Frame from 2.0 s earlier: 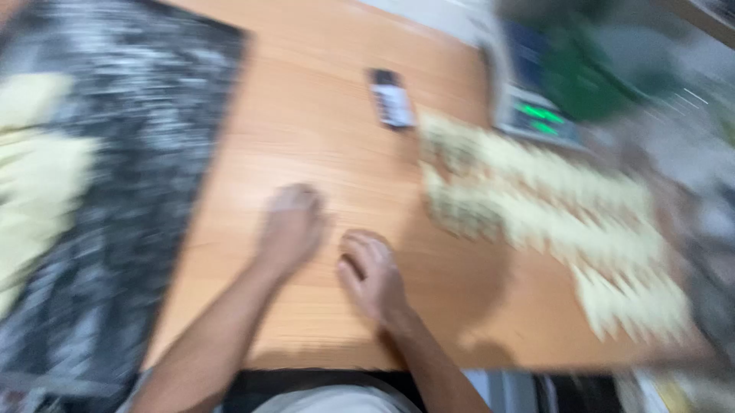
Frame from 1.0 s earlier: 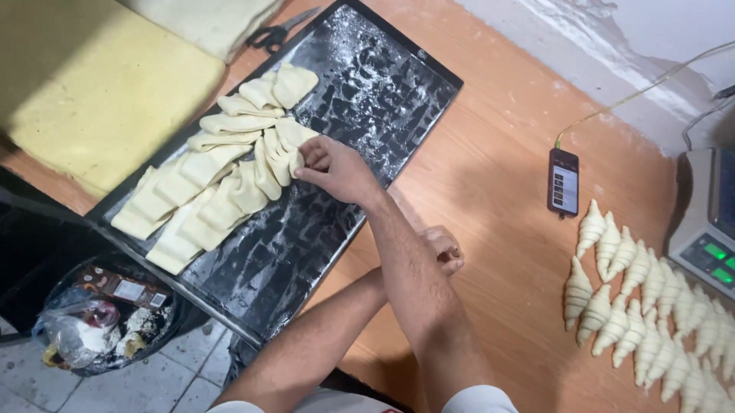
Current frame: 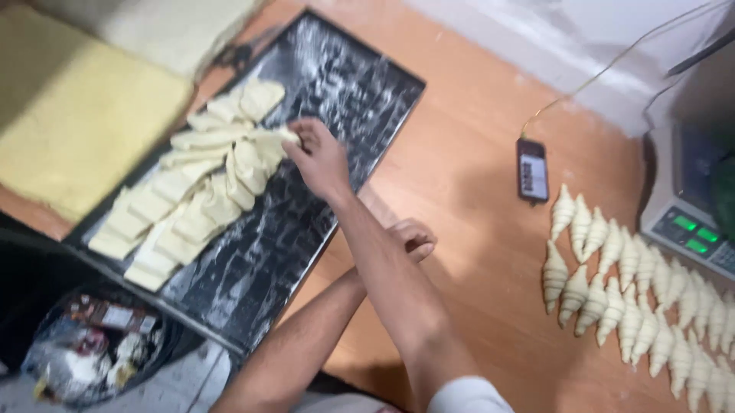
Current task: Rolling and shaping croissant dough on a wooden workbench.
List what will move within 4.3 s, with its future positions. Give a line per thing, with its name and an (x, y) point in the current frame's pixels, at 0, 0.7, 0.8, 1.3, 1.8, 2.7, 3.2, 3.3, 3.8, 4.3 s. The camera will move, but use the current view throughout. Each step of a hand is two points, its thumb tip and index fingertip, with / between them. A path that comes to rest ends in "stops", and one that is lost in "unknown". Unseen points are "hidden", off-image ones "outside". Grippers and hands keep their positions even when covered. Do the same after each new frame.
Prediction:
croissant dough piece: (276, 139) (472, 344) (473, 340) (478, 345) (506, 371) (558, 372) (631, 409) (612, 350) (497, 294) (475, 287)
left hand: (434, 248)/(429, 244) (431, 315)/(464, 338) (435, 326)/(455, 337) (445, 295)/(456, 304) (532, 335)/(505, 343) (518, 373)/(537, 340) (659, 392)/(657, 351) (642, 323)/(660, 285) (451, 325)/(479, 325) (427, 332)/(444, 309)
right hand: (284, 141)/(291, 124) (452, 366)/(458, 341) (457, 361)/(463, 344) (580, 382)/(560, 362) (511, 392)/(505, 405) (519, 373)/(547, 367) (689, 411)/(719, 384) (690, 355)/(706, 335) (514, 350)/(506, 340) (491, 351)/(489, 329)

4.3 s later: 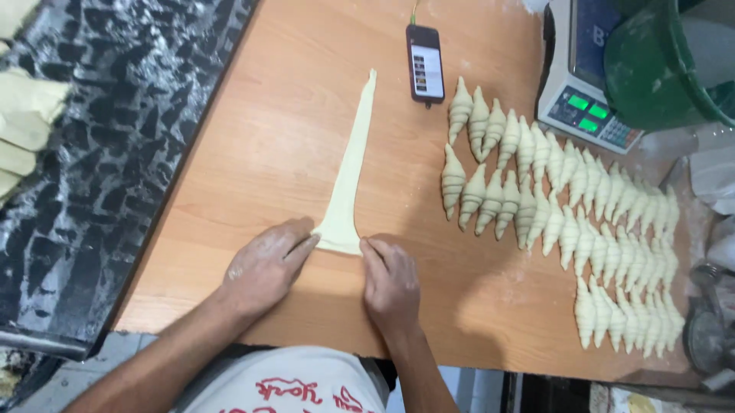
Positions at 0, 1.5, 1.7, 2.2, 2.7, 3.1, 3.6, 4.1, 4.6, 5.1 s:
croissant dough piece: (343, 201) (336, 211) (337, 218) (352, 215) (340, 208) (342, 207) (342, 207) (338, 255) (338, 225) (322, 254)
left hand: (299, 261)/(313, 232) (320, 241)/(326, 222) (308, 270)/(320, 238) (340, 230)/(342, 174) (329, 261)/(331, 219) (328, 217)/(335, 176) (338, 231)/(336, 179) (318, 262)/(328, 226) (327, 237)/(336, 186) (313, 299)/(329, 261)
right hand: (371, 263)/(366, 242) (336, 245)/(345, 224) (334, 269)/(340, 246) (339, 233)/(362, 195) (327, 265)/(345, 221) (335, 222)/(353, 189) (326, 233)/(354, 188) (337, 266)/(347, 241) (329, 238)/(348, 199) (329, 224)/(350, 209)

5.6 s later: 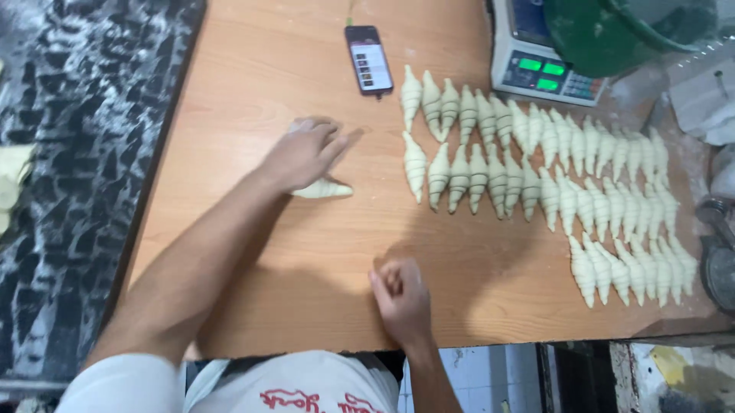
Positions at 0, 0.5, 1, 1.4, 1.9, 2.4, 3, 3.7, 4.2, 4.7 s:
croissant dough piece: (319, 188) (399, 256) (567, 264) stops
croissant dough piece: (14, 164) (14, 164) (14, 164) (14, 164) outside (19, 156) (304, 201) (375, 233) (369, 250) (329, 212)
left hand: (347, 147)/(359, 129) (395, 231)/(386, 182) (337, 263)/(324, 207) (281, 145)/(253, 109) (309, 180)/(301, 158) (304, 188)/(289, 176) (240, 160)/(289, 147) (331, 191)/(356, 201) (392, 205)/(362, 210) (278, 151)/(268, 171)
right hand: (375, 275)/(389, 281) (422, 233)/(406, 223) (464, 229)/(482, 224) (313, 241)/(321, 209) (4, 194)/outside (26, 177)/(32, 145) (331, 176)/(347, 153) (480, 245)/(463, 233) (397, 279)/(389, 284) (464, 261)/(452, 254)

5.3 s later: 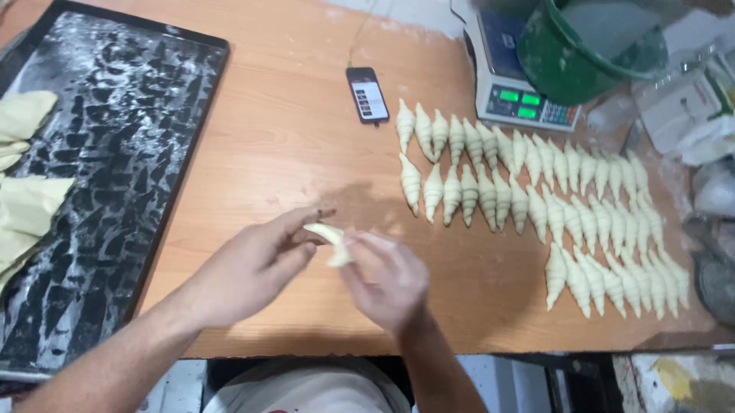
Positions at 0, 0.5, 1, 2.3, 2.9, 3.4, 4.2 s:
croissant dough piece: (333, 242) (324, 259) (317, 171) (317, 214) (313, 228) (316, 222) (309, 214)
left hand: (312, 248)/(330, 208) (355, 224)/(365, 172) (302, 212)/(322, 199) (313, 272)/(308, 218) (299, 284)/(306, 248) (311, 237)/(307, 204) (311, 235)/(301, 187)
right hand: (337, 263)/(348, 244) (404, 233)/(398, 201) (348, 203)/(339, 195) (307, 266)/(325, 219) (319, 278)/(321, 251) (315, 238)/(327, 205) (308, 239)/(320, 199)

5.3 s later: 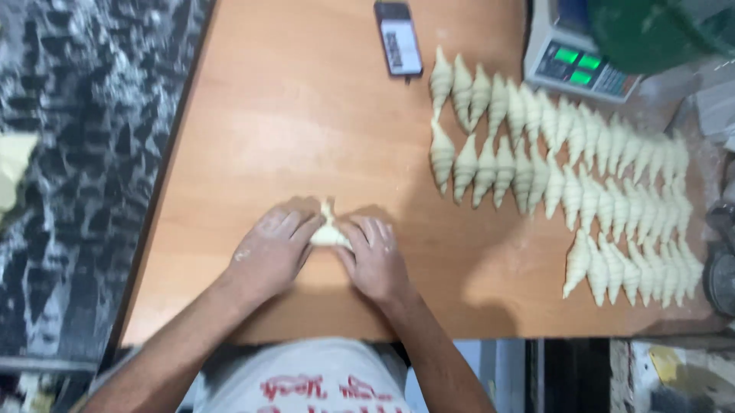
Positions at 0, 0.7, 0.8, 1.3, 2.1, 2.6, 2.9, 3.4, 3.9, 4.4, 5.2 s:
croissant dough piece: (328, 234) (326, 252) (326, 249) (311, 231) (458, 265) (568, 269) stops
croissant dough piece: (15, 157) (15, 157) (15, 157) (15, 157) (15, 157) (15, 157) (15, 157) outside (147, 107) (326, 215) (382, 231)
left hand: (310, 246)/(320, 216) (311, 263)/(319, 234) (314, 260)/(319, 226) (372, 244)/(339, 183) (396, 252)/(392, 189) (311, 176)/(303, 155) (309, 195)/(312, 165) (311, 169)/(306, 163) (284, 143)/(292, 129) (304, 191)/(333, 184) (415, 220)/(383, 225)
right hand: (329, 254)/(335, 224) (338, 256)/(339, 226) (332, 275)/(334, 239) (369, 208)/(391, 191) (448, 253)/(441, 253) (456, 233)/(486, 210) (238, 213)/(225, 184) outside (166, 107)/(160, 76) (318, 231)/(316, 208) (396, 233)/(382, 246)

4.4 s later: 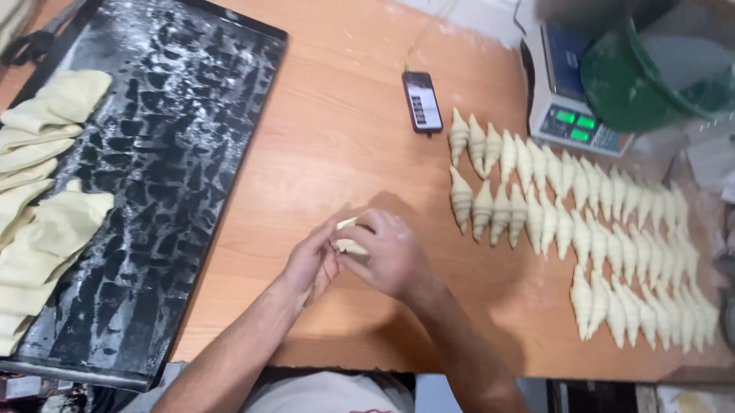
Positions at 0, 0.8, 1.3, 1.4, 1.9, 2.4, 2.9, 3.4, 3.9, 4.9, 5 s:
croissant dough piece: (350, 237) (401, 255) (346, 223) (348, 226) (432, 260) (425, 224) (347, 200) (334, 205) (332, 236) (343, 222) (344, 221)
left hand: (329, 219)/(353, 215) (429, 240)/(400, 247) (297, 127)/(279, 161) (294, 141)/(279, 163) (406, 254)/(421, 229) (423, 179)/(428, 144) (321, 240)/(331, 231) (331, 244)/(321, 192) (311, 300)/(317, 256) (338, 262)/(332, 206) (340, 243)/(330, 188)
right hand: (344, 250)/(344, 231) (408, 261)/(395, 274) (467, 299)/(456, 304) (482, 294)/(465, 284) (395, 280)/(424, 271) (474, 191)/(471, 171) (378, 239)/(372, 231) (329, 240)/(346, 199) (338, 288)/(343, 256) (330, 260)/(354, 211) (332, 244)/(362, 196)

